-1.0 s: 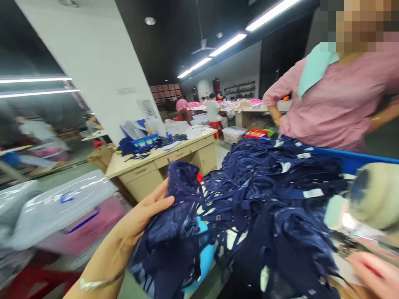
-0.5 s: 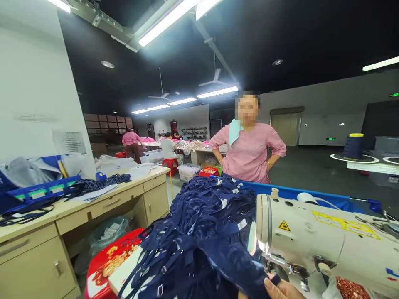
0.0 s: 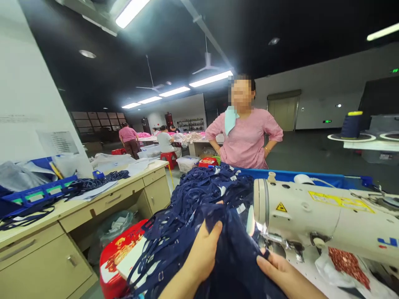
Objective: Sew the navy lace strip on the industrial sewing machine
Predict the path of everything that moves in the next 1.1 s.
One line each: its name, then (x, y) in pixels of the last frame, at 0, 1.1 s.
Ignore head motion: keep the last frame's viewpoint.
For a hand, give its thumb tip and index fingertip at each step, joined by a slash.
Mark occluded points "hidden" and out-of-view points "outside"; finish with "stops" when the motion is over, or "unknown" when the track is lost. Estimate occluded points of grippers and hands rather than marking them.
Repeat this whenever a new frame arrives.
navy lace bra piece: (234, 253) (259, 286)
right hand: (257, 258)/(248, 265) (268, 253)/(268, 261)

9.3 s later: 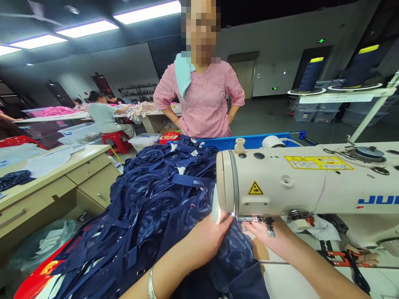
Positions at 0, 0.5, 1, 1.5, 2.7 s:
right hand: (251, 222)/(241, 216) (253, 221)/(244, 223) (260, 225)/(240, 222) unknown

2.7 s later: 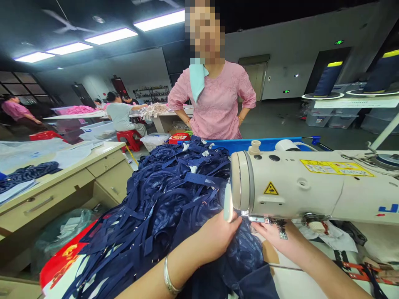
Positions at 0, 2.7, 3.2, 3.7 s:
navy lace bra piece: (240, 256) (219, 256) (222, 261) (223, 263)
left hand: (232, 230)/(242, 225) (236, 239)/(237, 214) (239, 232)/(243, 229) (241, 233)/(241, 234)

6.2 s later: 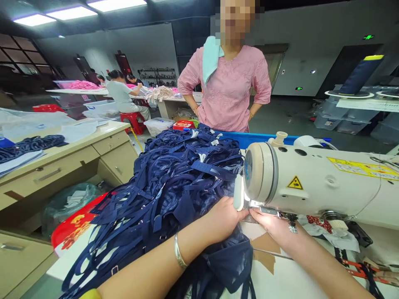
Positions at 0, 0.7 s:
left hand: (240, 219)/(249, 215) (221, 251)/(234, 228)

